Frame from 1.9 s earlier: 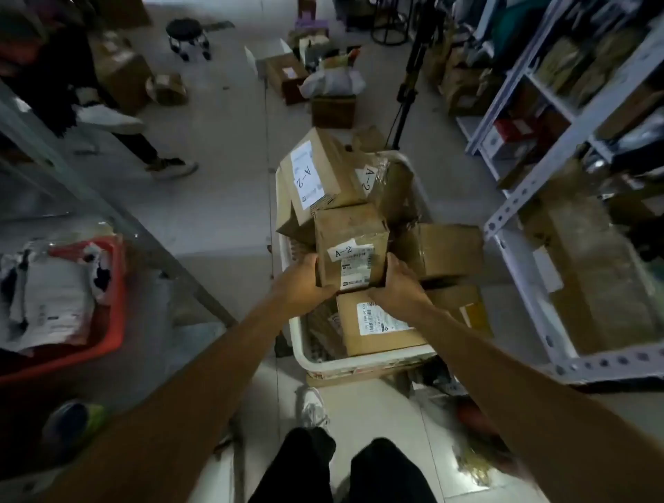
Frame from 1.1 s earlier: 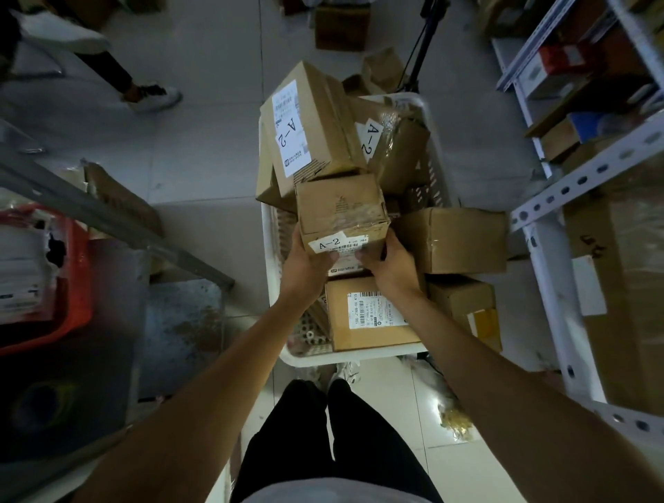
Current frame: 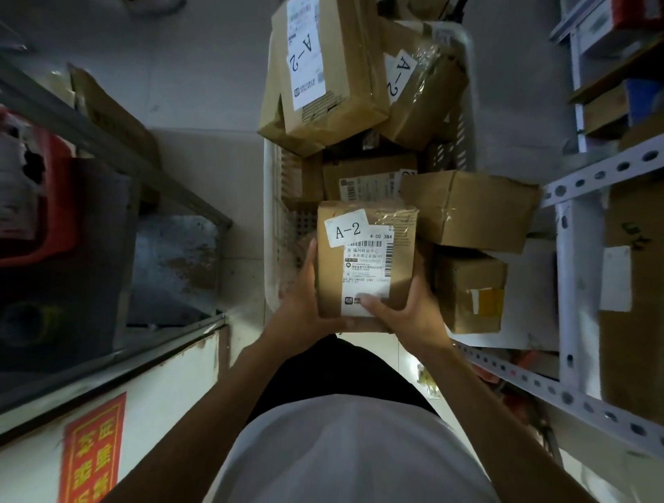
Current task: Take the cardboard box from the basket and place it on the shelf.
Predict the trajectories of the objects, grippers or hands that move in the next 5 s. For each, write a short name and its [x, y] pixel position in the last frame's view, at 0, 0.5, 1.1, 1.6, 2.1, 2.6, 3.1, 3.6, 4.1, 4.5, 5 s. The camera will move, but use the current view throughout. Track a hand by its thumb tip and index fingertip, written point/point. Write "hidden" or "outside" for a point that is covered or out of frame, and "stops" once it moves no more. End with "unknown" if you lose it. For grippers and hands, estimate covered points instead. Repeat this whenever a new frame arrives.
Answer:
taped cardboard box labeled A-2: [366, 264] [369, 260] [372, 301] outside outside outside outside outside outside outside outside
left hand: [362, 323]/[315, 239] [365, 303]/[319, 232] [335, 351]/[317, 240] outside/[456, 453] outside outside unknown
right hand: [358, 300]/[397, 256] [358, 294]/[397, 255] [328, 364]/[404, 314] outside outside outside outside outside outside outside outside

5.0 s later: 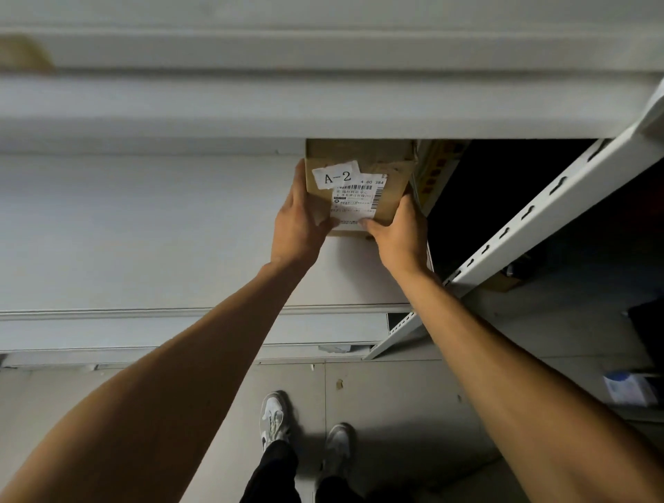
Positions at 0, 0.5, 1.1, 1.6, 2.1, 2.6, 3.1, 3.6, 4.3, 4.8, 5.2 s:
left hand: [335, 221]/[306, 166] [297, 270]/[289, 225] outside unknown
right hand: [361, 221]/[384, 200] [353, 283]/[378, 236] outside/[9, 475] outside unknown

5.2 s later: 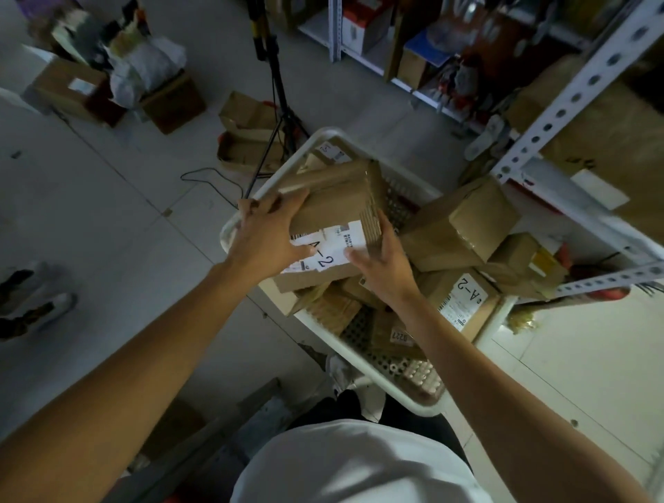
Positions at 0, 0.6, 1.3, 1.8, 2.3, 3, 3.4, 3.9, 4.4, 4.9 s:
tall cardboard box labeled A-2: [324, 234] [380, 236] [630, 320] outside outside outside outside outside outside outside
left hand: [317, 249]/[303, 190] [367, 277]/[339, 221] [601, 370]/[582, 297] outside outside outside outside outside outside outside
right hand: [341, 248]/[372, 212] [381, 254]/[439, 202] [618, 377]/outside outside outside outside outside outside outside outside

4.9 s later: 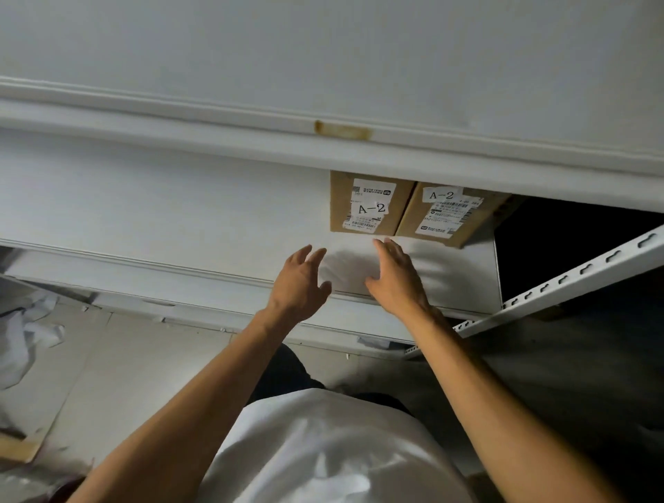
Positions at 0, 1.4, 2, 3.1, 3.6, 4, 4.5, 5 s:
left hand: [329, 280]/[321, 246] outside unknown
right hand: [367, 276]/[377, 239] outside unknown

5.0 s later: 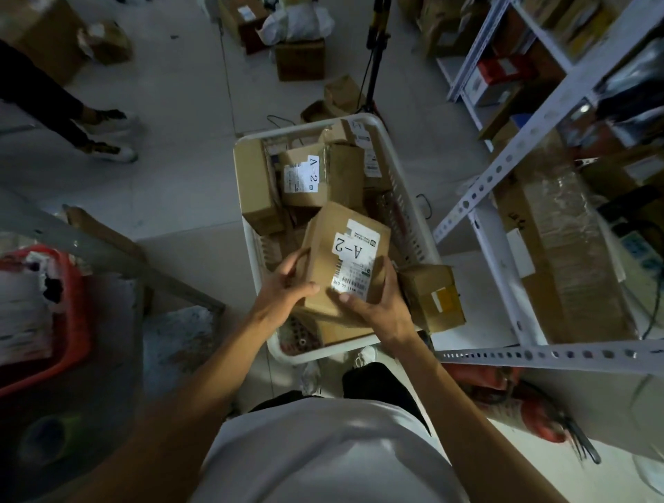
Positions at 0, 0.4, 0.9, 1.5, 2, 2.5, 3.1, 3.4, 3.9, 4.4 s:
brown cardboard box labeled A-2: [343, 262] [339, 280] [332, 271] [338, 277] [341, 276] [373, 274] outside outside hidden hidden
left hand: [323, 289]/[314, 251] [322, 306]/[305, 258] [308, 292]/[285, 265] [316, 267]/[291, 249] [341, 339]/[308, 260] [349, 324]/[320, 240] outside outside unknown
right hand: [342, 298]/[372, 262] [333, 288]/[379, 245] [351, 279]/[387, 263] [342, 297]/[382, 276] [330, 333]/[382, 269] [355, 346]/[437, 269] outside outside unknown

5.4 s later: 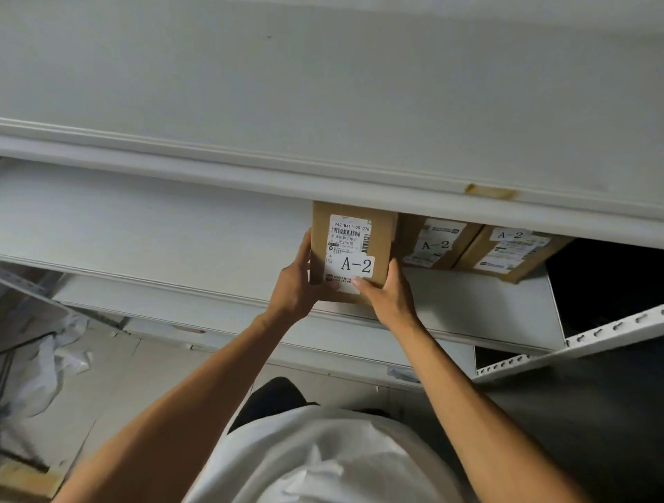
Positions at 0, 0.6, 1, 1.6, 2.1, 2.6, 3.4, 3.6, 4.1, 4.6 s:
brown cardboard box labeled A-2: [352, 250] [353, 245] [353, 246] [354, 236] [358, 234] [358, 229] hidden hidden hidden hidden
left hand: [334, 283]/[314, 230] [340, 268]/[320, 242] [338, 288]/[313, 248] [343, 283]/[329, 233] [342, 281]/[329, 226] [294, 323]/[280, 291] outside unknown
right hand: [353, 282]/[372, 261] [363, 272]/[377, 273] [363, 287]/[379, 271] [360, 282]/[384, 248] [366, 270]/[379, 242] [331, 314]/[331, 277] outside outside unknown

